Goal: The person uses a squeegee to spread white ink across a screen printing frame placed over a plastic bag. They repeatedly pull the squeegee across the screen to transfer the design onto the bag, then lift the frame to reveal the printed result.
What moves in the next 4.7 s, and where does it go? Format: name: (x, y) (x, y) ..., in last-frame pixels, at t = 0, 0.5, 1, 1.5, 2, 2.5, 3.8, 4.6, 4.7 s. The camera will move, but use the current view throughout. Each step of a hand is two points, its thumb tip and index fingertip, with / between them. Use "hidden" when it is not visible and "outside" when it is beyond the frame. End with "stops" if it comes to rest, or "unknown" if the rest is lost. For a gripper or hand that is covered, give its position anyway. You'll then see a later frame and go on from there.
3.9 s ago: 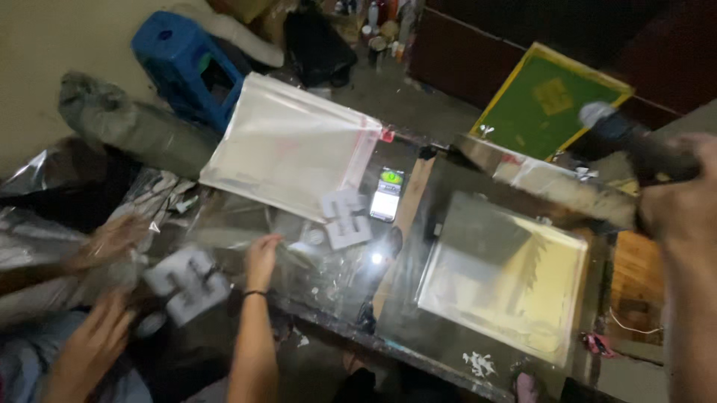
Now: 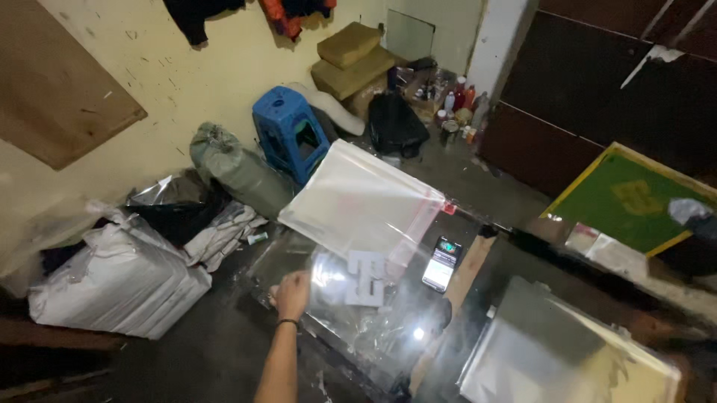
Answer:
black squeegee: hidden hidden (575, 324) outside (578, 328) outside hidden (669, 328) (631, 320)
wooden screen printing frame: hidden (567, 309) (567, 309) (552, 335) (557, 336) (585, 339) (621, 264) (584, 337) (569, 334)
clear plastic bag with white logo: (358, 293) (330, 295) (330, 295) (330, 295) (330, 295) (330, 295) (330, 295) hidden hidden
clear plastic bag with white logo: (566, 358) hidden hidden hidden hidden hidden (545, 355) (384, 277) (384, 277)
left hand: (309, 277)/(305, 277) (436, 358)/(445, 339) (454, 327)/(452, 314) (454, 351)/(449, 369) (443, 367)/(434, 382) (466, 363)/(464, 344) (459, 353)/(467, 343) (472, 355)/(478, 357) (453, 361)/(443, 379)

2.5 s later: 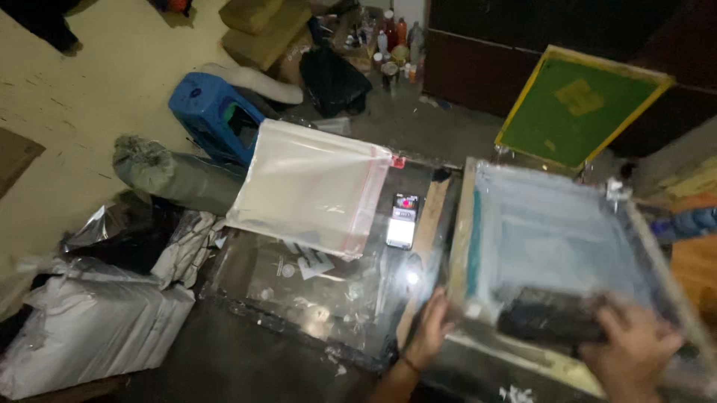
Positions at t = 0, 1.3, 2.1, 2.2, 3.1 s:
black squeegee: (577, 321) hidden (628, 227) (593, 226) (526, 340)
wooden screen printing frame: (555, 252) (576, 167) (552, 253) (538, 252) (519, 256)
clear plastic bag with white logo: hidden (521, 277) (345, 254) stops
left hand: (447, 312)/(443, 292) (441, 298)/(447, 286) (448, 306)/(456, 305) (435, 312)/(430, 332) (424, 308)/(421, 291)
right hand: (588, 353)/(592, 305) outside (614, 233)/(619, 217) (588, 236)/(580, 222) (515, 356)/(513, 339)

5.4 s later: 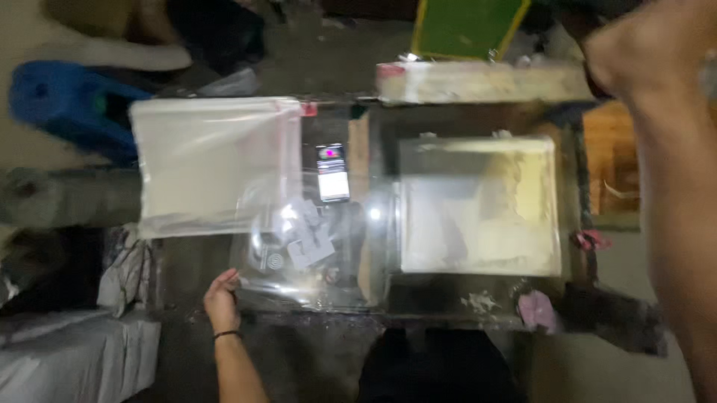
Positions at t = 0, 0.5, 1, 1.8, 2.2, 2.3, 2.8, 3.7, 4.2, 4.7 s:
black squeegee: hidden (566, 133) (474, 124) (478, 252) (472, 160) (473, 181) (516, 196) hidden hidden (587, 20)
wooden screen printing frame: (487, 81) (478, 161) (464, 188) (454, 184) (458, 186) (461, 186) (500, 167) hidden hidden (501, 100)
clear plastic bag with white logo: (305, 246) (267, 259) stops
clear plastic bag with white logo: (479, 207) (479, 207) (479, 207) (479, 207) (479, 207) (479, 207) (479, 207) (479, 198) (247, 145) (217, 193)
left hand: (238, 292)/(237, 276) (369, 257)/(379, 241) (390, 273)/(392, 283) (383, 262)/(387, 273) (387, 273)/(388, 289) (386, 274)/(385, 291) (419, 266)/(406, 244) (385, 239)/(389, 227) (191, 181)/(197, 157) (196, 251)/(181, 233)
right hand: (616, 45)/outside (580, 157)/(568, 110) (463, 138)/(465, 131) (475, 268)/(473, 253) (463, 177)/(463, 166) (466, 196)/(461, 186) (539, 224)/(529, 174) unknown

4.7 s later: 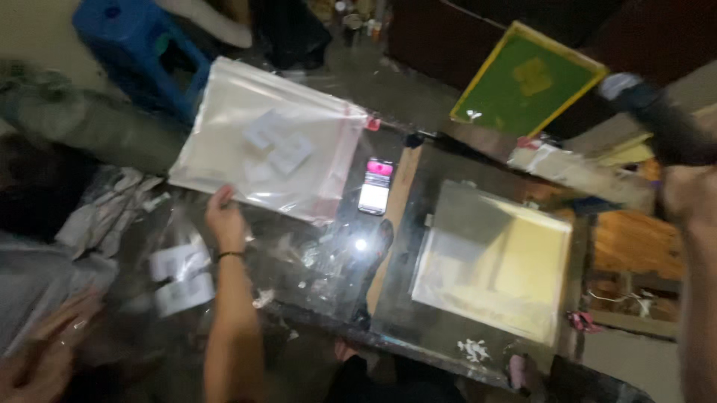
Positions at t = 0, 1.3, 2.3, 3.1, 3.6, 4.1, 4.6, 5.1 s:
black squeegee: (672, 129) (485, 292) (557, 266) (682, 99) (636, 112) (649, 113) (667, 115) (658, 93)
wooden screen printing frame: (571, 168) (491, 228) (541, 216) (631, 129) (562, 148) (571, 152) (582, 157) (596, 133)
clear plastic bag with white logo: (280, 157) (258, 259) hidden hidden hidden hidden hidden hidden
clear plastic bag with white logo: (493, 263) (493, 263) (493, 263) (493, 263) (498, 257) (417, 261) (300, 227) (300, 225)
left hand: (234, 204)/(226, 182) (409, 277)/(404, 291) (422, 266)/(417, 249) (389, 169)/(379, 147) (443, 273)/(442, 273) (354, 252)/(367, 245) (287, 207)/(270, 195) (392, 181)/(367, 158)
right hand: (660, 165)/(674, 147) (476, 304)/(473, 292) (559, 290)/(562, 251) (690, 89)/outside (674, 133)/(678, 109) unknown

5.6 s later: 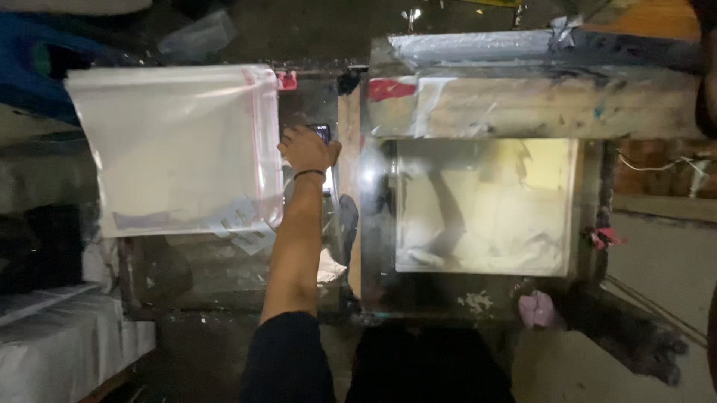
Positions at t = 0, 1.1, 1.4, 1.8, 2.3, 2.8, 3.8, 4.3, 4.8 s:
black squeegee: hidden (486, 106) (483, 219) (483, 232) (481, 193) (588, 185) (595, 154) (599, 140) (479, 90)
wooden screen printing frame: hidden (473, 178) (467, 185) (467, 178) (470, 170) (512, 194) (526, 67) (497, 191) (468, 176)
clear plastic bag with white logo: (484, 201) (484, 201) (484, 201) (484, 201) (484, 201) (484, 201) (360, 229) (256, 259) (256, 259)
left hand: (338, 149)/(302, 140) (381, 279)/(384, 292) (371, 276)/(378, 281) (377, 277)/(378, 281) (369, 277)/(378, 292) (422, 282)/(418, 266) (273, 262)/(279, 253) (352, 288)/(359, 276) (376, 268)/(371, 288)

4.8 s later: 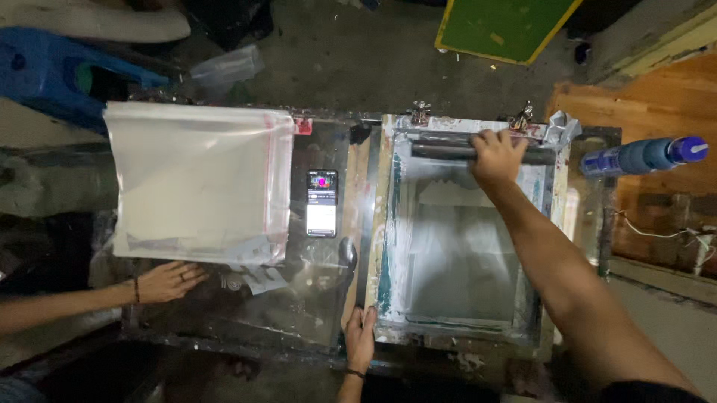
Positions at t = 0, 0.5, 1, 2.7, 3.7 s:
black squeegee: (484, 152) (461, 284) (477, 246) hidden (488, 178)
clear plastic bag with white logo: hidden hidden hidden (332, 273) (244, 286)
left hand: (371, 311)/(364, 331) (370, 313)/(371, 325) (371, 312)/(371, 321) (260, 298)/(265, 284) (371, 312)/(366, 329)
right hand: (472, 164)/(472, 140) (456, 296)/(452, 279) (467, 264)/(468, 250) unknown

